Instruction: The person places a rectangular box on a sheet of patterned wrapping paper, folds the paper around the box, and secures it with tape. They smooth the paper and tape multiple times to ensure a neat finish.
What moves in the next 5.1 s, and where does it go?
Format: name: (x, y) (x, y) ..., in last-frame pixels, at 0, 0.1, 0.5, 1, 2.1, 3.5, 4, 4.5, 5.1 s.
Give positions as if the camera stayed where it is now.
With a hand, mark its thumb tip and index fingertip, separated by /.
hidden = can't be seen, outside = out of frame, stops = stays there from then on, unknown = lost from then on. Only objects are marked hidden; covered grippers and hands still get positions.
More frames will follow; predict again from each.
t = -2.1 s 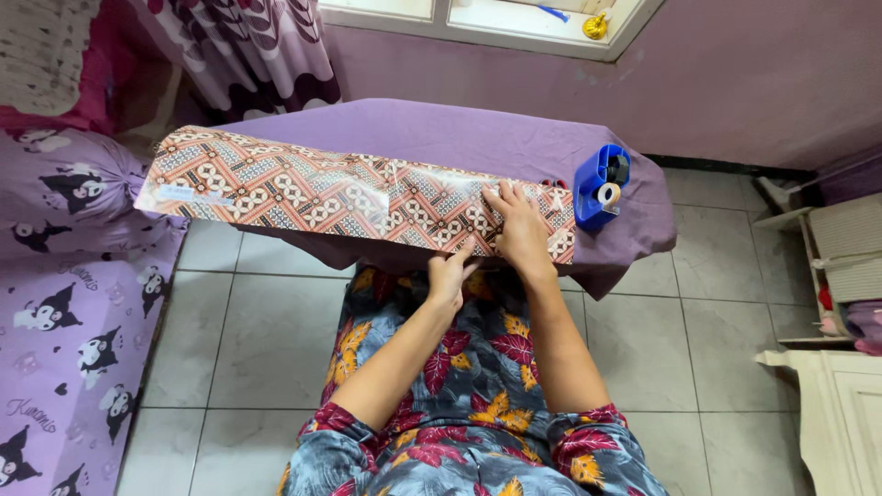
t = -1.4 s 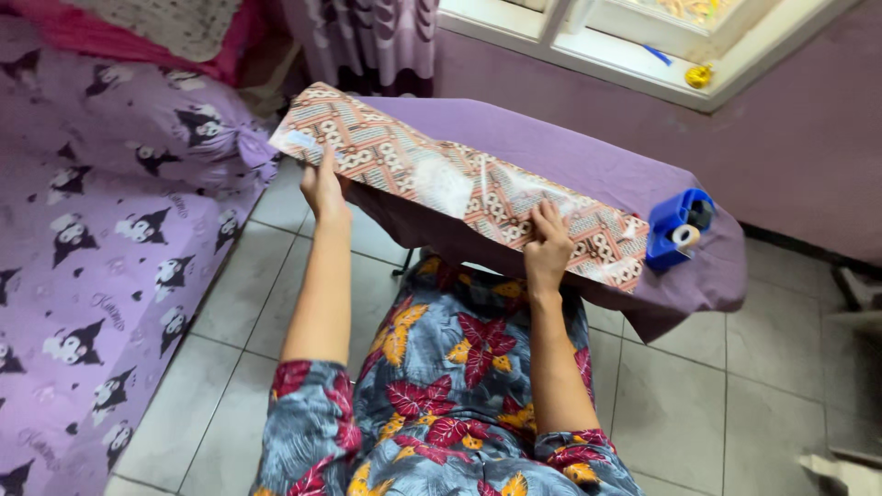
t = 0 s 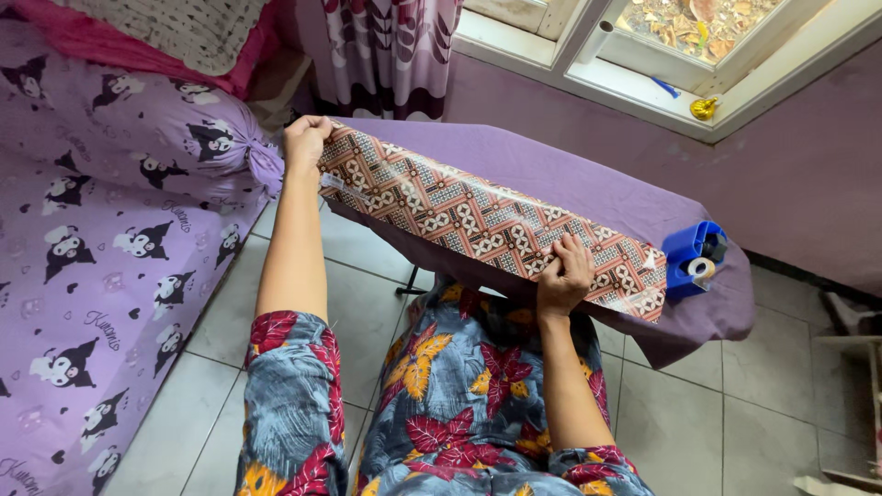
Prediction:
long package in patterned wrapping paper: (485, 223) (486, 222) (482, 213) (480, 218) (470, 206) (469, 183) (527, 184) (510, 183) (516, 191)
left hand: (329, 117)/(330, 121) (327, 119)/(326, 121) (516, 217)/(531, 199) (572, 286)/(582, 242) (549, 262)/(557, 254) (505, 275)/(509, 268) (544, 269)/(526, 254) (549, 251)/(540, 243) (532, 144)/(515, 137)
right hand: (564, 253)/(556, 241) (562, 251)/(555, 240) (566, 251)/(561, 238) (673, 277)/(683, 275) (608, 291)/(612, 283) (532, 265)/(537, 221) (575, 242)/(566, 224) (567, 246)/(570, 224) (549, 264)/(575, 240)

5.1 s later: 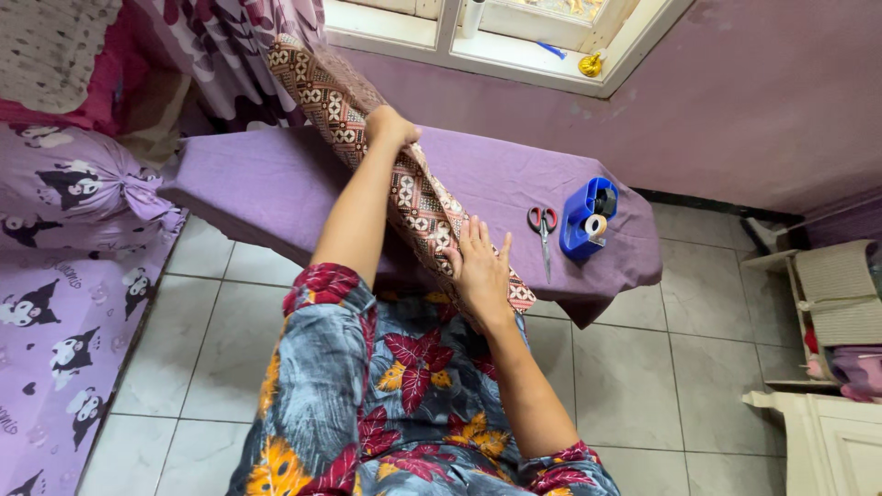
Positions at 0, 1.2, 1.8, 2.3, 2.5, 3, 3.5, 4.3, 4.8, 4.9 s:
long package in patterned wrapping paper: (402, 182) (388, 180) (376, 184) (382, 188) (383, 191) (377, 185) (369, 185) (379, 188) (383, 182) (386, 182)
left hand: (413, 131)/(394, 127) (333, 98)/(323, 103) (414, 209)/(402, 170) (447, 261)/(462, 231) (449, 257)/(464, 228) (454, 260)/(464, 232) (447, 258)/(466, 232) (449, 247)/(464, 233) (442, 269)/(467, 218) (446, 267)/(468, 217)
right hand: (447, 250)/(467, 220) (443, 264)/(464, 223) (455, 268)/(465, 229) (471, 289)/(482, 259) (500, 288)/(541, 265) (500, 265)/(526, 238) (479, 223)/(476, 217) (485, 240)/(480, 227) (486, 251)/(483, 223) (474, 256)/(485, 228)

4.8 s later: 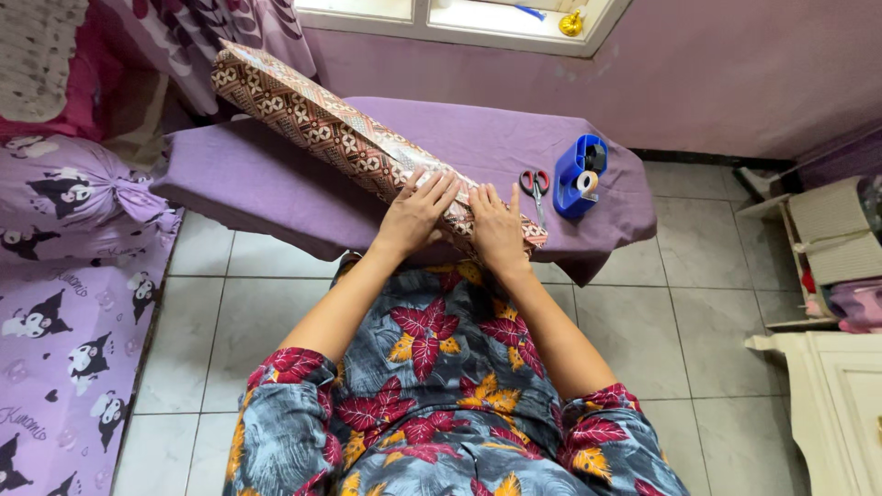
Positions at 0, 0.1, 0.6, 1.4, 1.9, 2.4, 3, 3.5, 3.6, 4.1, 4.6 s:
long package in patterned wrapping paper: (372, 152) (375, 151) (367, 176) (361, 176) (364, 170) (365, 174) (366, 170) (364, 173) (363, 171) (374, 167) (377, 171)
left hand: (437, 235)/(458, 180) (442, 232)/(459, 179) (470, 224)/(473, 180) (506, 216)/(516, 189) (511, 221)/(534, 191) (505, 216)/(518, 187) (507, 216)/(517, 187) (508, 215)/(513, 192) (510, 215)/(514, 194) (425, 168)/(441, 138) (423, 178)/(440, 162)
right hand: (479, 213)/(475, 186) (468, 219)/(477, 190) (492, 223)/(498, 193) (577, 203)/(581, 195) (586, 187)/(592, 181) (588, 184)/(595, 178) (558, 196)/(564, 210) (579, 188)/(581, 188) (547, 187)/(548, 175) (475, 213)/(487, 176) (472, 214)/(483, 179)

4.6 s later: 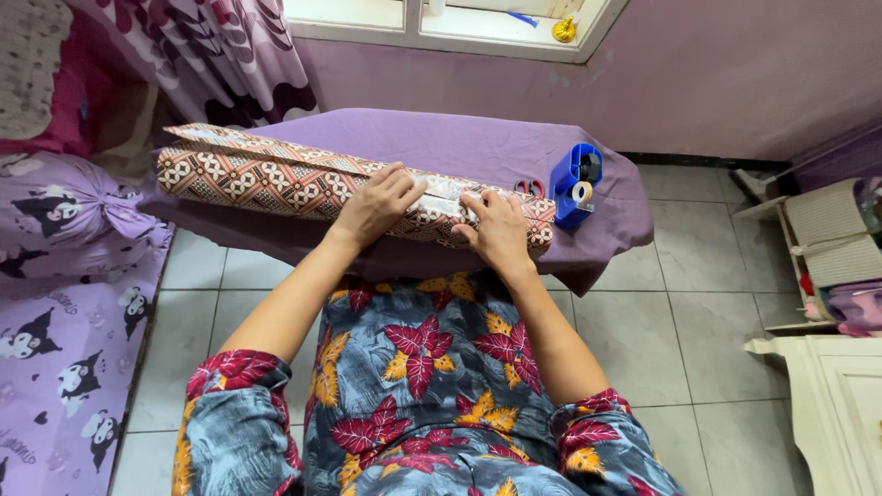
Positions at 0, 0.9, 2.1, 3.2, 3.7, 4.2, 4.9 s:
long package in patterned wrapping paper: (356, 190) (357, 191) (349, 175) stops
left hand: (404, 195)/(420, 179) (456, 232)/(465, 194) (497, 237)/(485, 197) (526, 220)/(508, 181) (528, 220)/(509, 184) (523, 221)/(503, 185) (527, 232)/(503, 188)
right hand: (455, 231)/(465, 195) (467, 233)/(467, 199) (591, 196)/(597, 195) (574, 186)/(569, 187) (575, 194)/(577, 190) (573, 202)/(575, 194) (569, 213)/(579, 212)

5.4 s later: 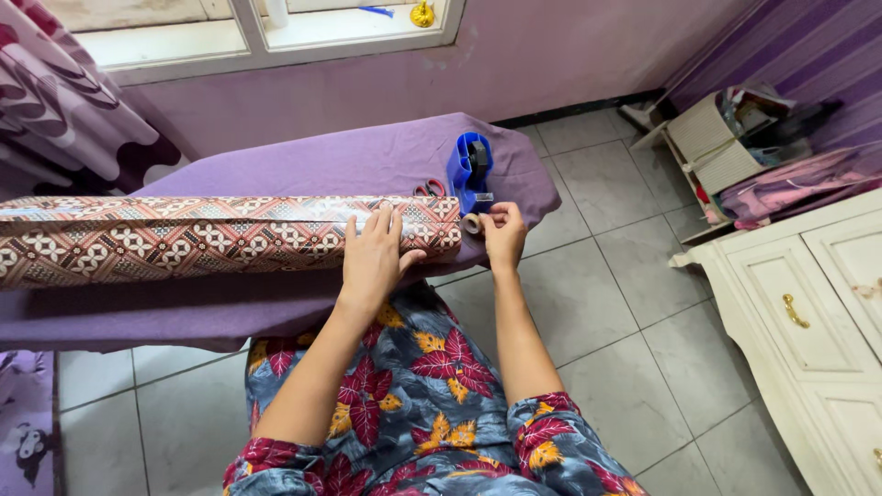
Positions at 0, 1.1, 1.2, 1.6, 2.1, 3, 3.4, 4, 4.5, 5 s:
small roll of clear tape: (471, 223) (475, 183) (477, 182) (429, 218) (429, 220) (477, 172) stops
left hand: (424, 255)/(395, 208) (414, 250)/(390, 204) (415, 251)/(391, 205) (410, 228)/(414, 200) (404, 226)/(413, 210) (410, 228)/(408, 185) (411, 232)/(408, 187) (412, 236)/(402, 195) (411, 239)/(398, 205) (405, 243)/(393, 210)
right hand: (482, 216)/(492, 209) (489, 179)/(476, 185) (477, 186)/(473, 188) (428, 220)/(422, 219) (438, 225)/(437, 217) (483, 180)/(484, 175) (477, 186)/(483, 187) (477, 193)/(487, 193) (478, 202)/(479, 192) (489, 204)/(486, 188)

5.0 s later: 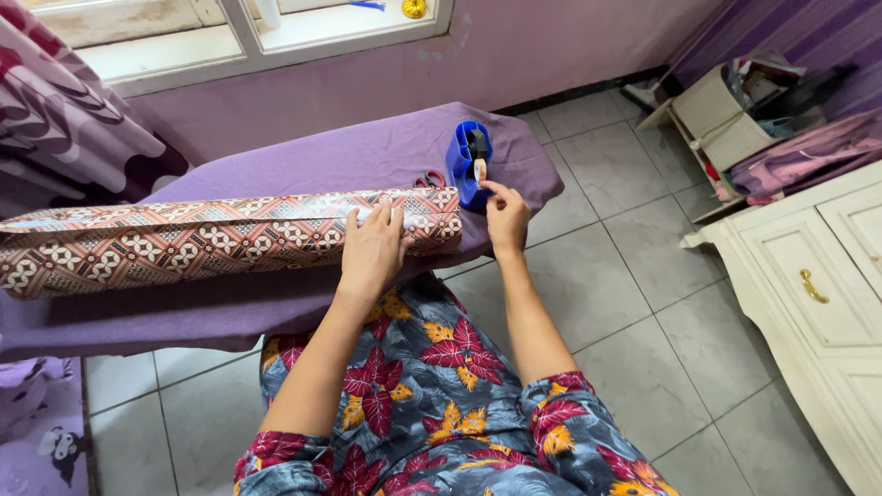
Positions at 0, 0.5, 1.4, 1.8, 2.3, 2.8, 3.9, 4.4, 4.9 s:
long package in patterned wrapping paper: (232, 238) (240, 229) (250, 232) (256, 233) (256, 230) (258, 230) (257, 229) (243, 234) (239, 238)
left hand: (411, 237)/(397, 205) (407, 252)/(390, 204) (342, 253)/(306, 213) (329, 247)/(306, 214) (325, 245)/(292, 207) (321, 245)/(298, 213) (324, 244)/(312, 217) (422, 248)/(405, 207) (447, 245)/(434, 206)
right hand: (493, 196)/(490, 180) (385, 193)/(387, 146) (348, 212)/(331, 164) (333, 213)/(305, 168) (328, 212)/(303, 167) (326, 210)/(305, 167) (370, 209)/(378, 183) (419, 231)/(420, 218) (487, 180)/(493, 169)

